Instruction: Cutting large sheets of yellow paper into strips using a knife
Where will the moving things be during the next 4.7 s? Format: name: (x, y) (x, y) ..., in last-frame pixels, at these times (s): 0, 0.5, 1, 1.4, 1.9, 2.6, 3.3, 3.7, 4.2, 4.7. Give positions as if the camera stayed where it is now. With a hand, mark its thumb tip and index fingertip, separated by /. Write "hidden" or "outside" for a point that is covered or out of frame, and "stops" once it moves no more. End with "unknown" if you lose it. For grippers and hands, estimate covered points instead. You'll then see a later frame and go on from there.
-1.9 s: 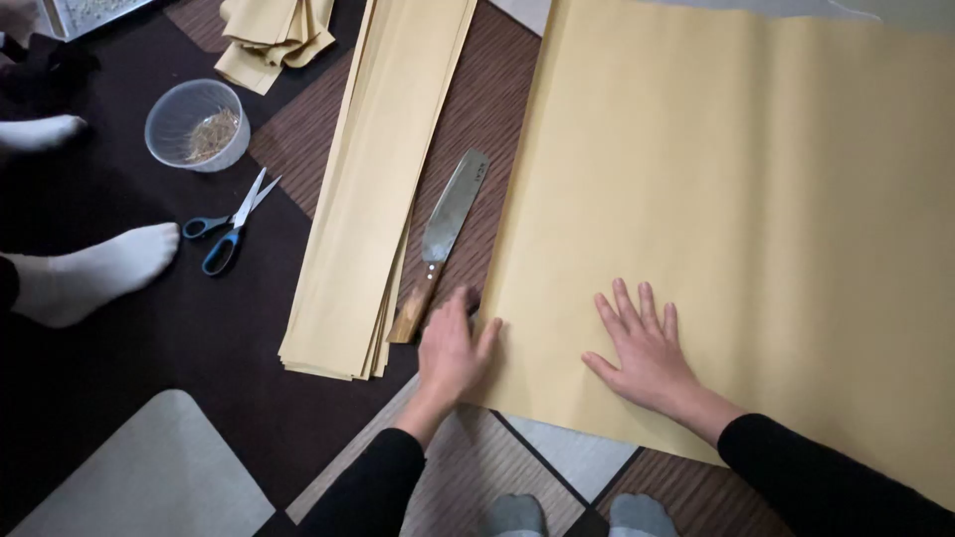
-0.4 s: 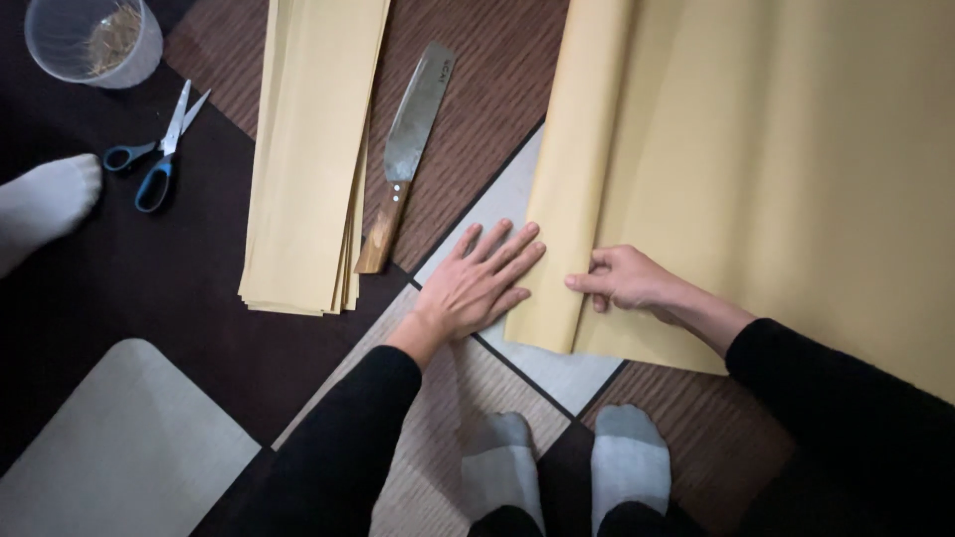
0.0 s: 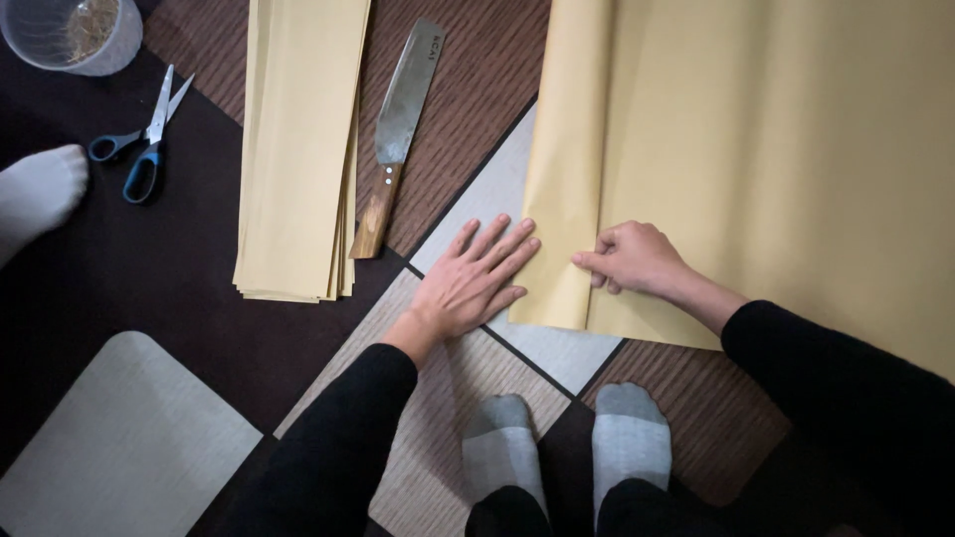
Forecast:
large yellow paper sheet: (761, 157) (752, 167) (755, 173) (754, 174) (754, 176) (750, 177) (752, 171) (755, 166) (740, 166) (737, 173)
left hand: (526, 291)/(539, 238) (527, 296)/(543, 244) (526, 298)/(542, 246) (533, 306)/(544, 246) (536, 313)/(544, 248) (537, 313)/(545, 245) (526, 321)/(535, 265) (524, 325)/(532, 271) stops
right hand: (581, 264)/(596, 276) (581, 272)/(600, 281) (584, 275)/(602, 282) (586, 273)/(605, 280) (588, 274)/(606, 283) (588, 274)/(604, 282) (583, 279)/(610, 292) (534, 304)/(519, 263) (539, 283)/(513, 246) (541, 240)/(522, 209)

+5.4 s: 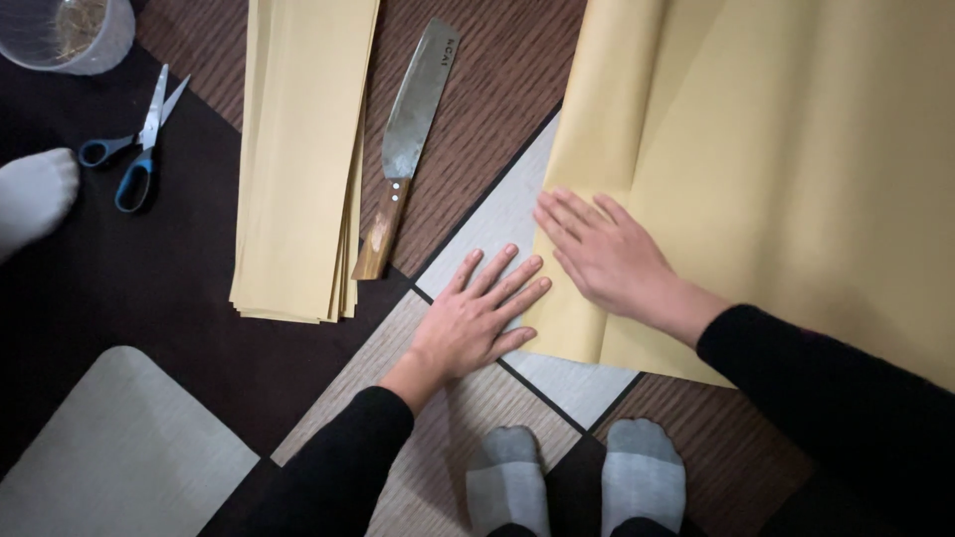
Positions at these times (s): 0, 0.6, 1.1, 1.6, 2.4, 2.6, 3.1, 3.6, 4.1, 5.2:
large yellow paper sheet: (776, 172) (774, 173) (782, 181) (780, 184) (780, 181) (781, 181) (771, 194) (769, 188) (769, 190) (779, 173)
left hand: (535, 334)/(549, 279) (536, 334)/(549, 279) (527, 302)/(544, 266) (511, 320)/(553, 285) (530, 331)/(545, 289) (538, 330)/(546, 274) (517, 367)/(525, 308) (519, 367)/(529, 311) (522, 365)/(531, 310) (525, 362)/(537, 306)
right hand: (556, 252)/(535, 211) (555, 250)/(539, 205) (560, 268)/(534, 235) (571, 256)/(534, 226) (565, 255)/(532, 224) (557, 267)/(530, 231) (532, 303)/(511, 264) (539, 245)/(521, 205) (549, 194)/(539, 150) (567, 153)/(553, 109)

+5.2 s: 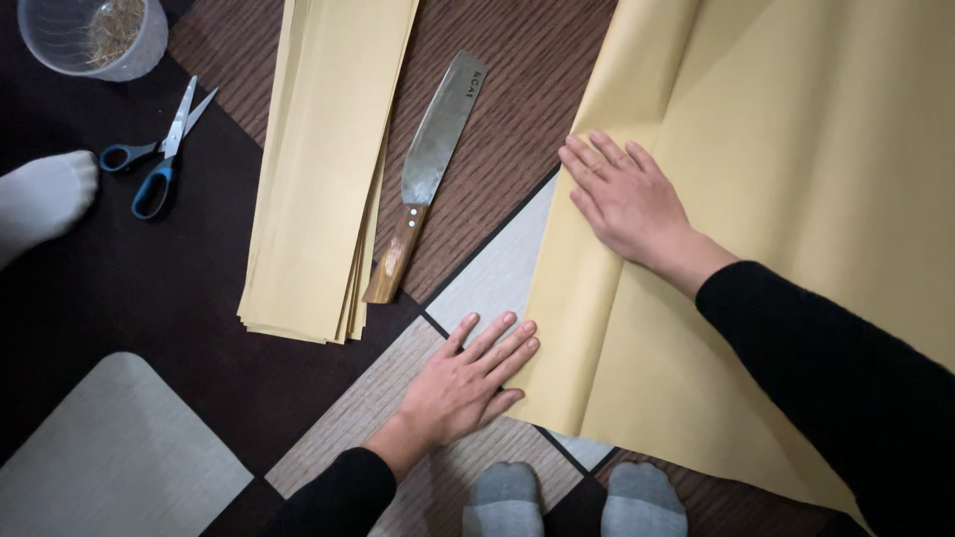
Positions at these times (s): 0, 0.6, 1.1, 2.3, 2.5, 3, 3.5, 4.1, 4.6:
large yellow paper sheet: (776, 224) (779, 206) (781, 193) (785, 168) (781, 166) (783, 148) (797, 148) (800, 154) (818, 160)
left hand: (524, 396)/(539, 340) (551, 282)/(561, 249) (555, 235)/(568, 178) (558, 235)/(572, 176) (560, 238)/(574, 181) (559, 231)/(569, 173) (584, 145)/(603, 87) (592, 170)/(613, 111) (596, 175)/(615, 118)
right hand: (573, 195)/(561, 154) (575, 176)/(563, 138) (581, 156)/(560, 118) (578, 133)/(571, 88) (587, 91)/(584, 43) (592, 30)/outside (599, 36)/outside (615, 61)/(613, 11) outside

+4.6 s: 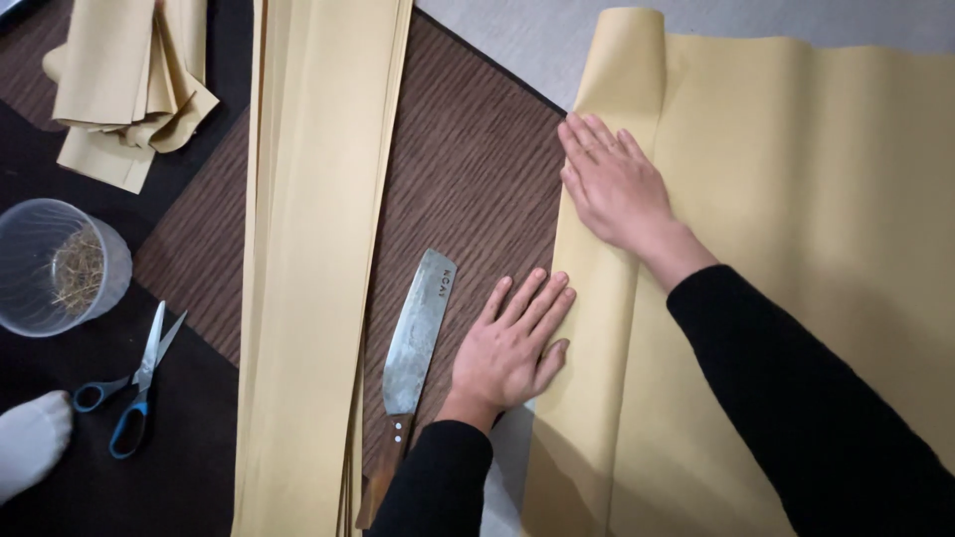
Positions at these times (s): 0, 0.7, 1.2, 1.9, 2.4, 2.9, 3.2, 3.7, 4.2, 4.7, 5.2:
large yellow paper sheet: (776, 321) (775, 323) (774, 300) (761, 296) (754, 303) (753, 328) (753, 341) (749, 372) (761, 410) (791, 395) (784, 362)
left hand: (563, 345)/(572, 289) (569, 345)/(578, 291) (572, 336)/(574, 282) (570, 335)/(572, 282) (568, 335)/(571, 280) (552, 352)/(559, 299) (549, 357)/(551, 309) (532, 433)/(530, 372) outside/(529, 528) outside/(529, 512) (551, 480)/(548, 421)
right hand: (564, 171)/(561, 129) (551, 216)/(565, 167) (558, 133)/(572, 84) (563, 78)/(580, 37) (552, 114)/(575, 63) (527, 245)/(543, 195) (503, 301)/(524, 250) (502, 287)/(521, 245) (498, 359)/(509, 300) (518, 521)/(502, 452) (582, 452)/(571, 396)

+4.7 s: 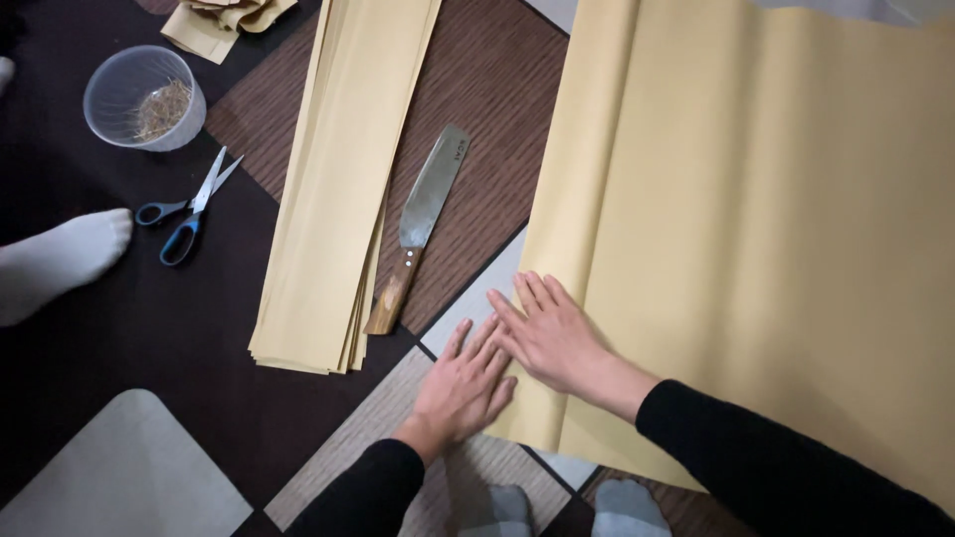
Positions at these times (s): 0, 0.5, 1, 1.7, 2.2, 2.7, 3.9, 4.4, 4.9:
large yellow paper sheet: (746, 246) (750, 227) (741, 251) (721, 268) (720, 273) (715, 278) (704, 278) stops
knife with wooden handle: (418, 228) (418, 228) (418, 228) (419, 252) (470, 381) (473, 463) (470, 454) stops
left hand: (515, 382)/(511, 334) (534, 321)/(539, 273) (495, 397)/(517, 356) (413, 308)/(393, 262) (459, 429)/(442, 397) (448, 501)/(439, 462) (461, 500)/(440, 473) stops
right hand: (501, 340)/(496, 290) (564, 301)/(562, 257) (562, 305)/(561, 264) (562, 316)/(562, 274) (562, 318)/(560, 278) (551, 335)/(562, 278) stops

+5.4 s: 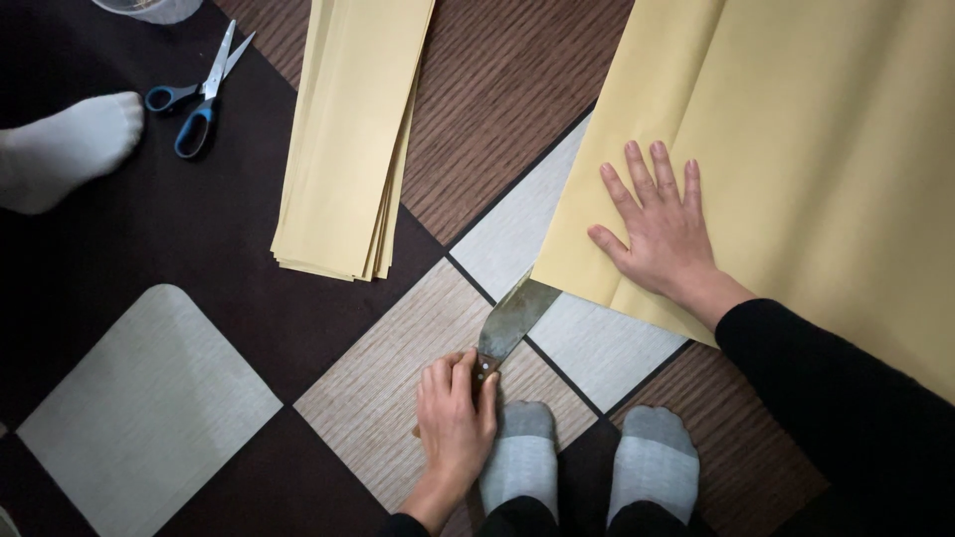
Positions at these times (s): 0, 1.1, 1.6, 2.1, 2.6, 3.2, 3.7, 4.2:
knife with wooden handle: (501, 333) (505, 309) (508, 293) (511, 279) (505, 308) (506, 291) (514, 270) (518, 252)
left hand: (494, 376)/(473, 350) (500, 347)/(480, 324) (502, 335)/(481, 311) (507, 318)/(488, 299) (495, 349)/(476, 321) (499, 331)/(478, 308) (510, 312)/(490, 291) (513, 295)/(494, 274)
right hand: (594, 230)/(609, 166) (595, 233)/(613, 166) (593, 234)/(614, 166) (592, 234)/(610, 168) (586, 261)/(609, 192) stops

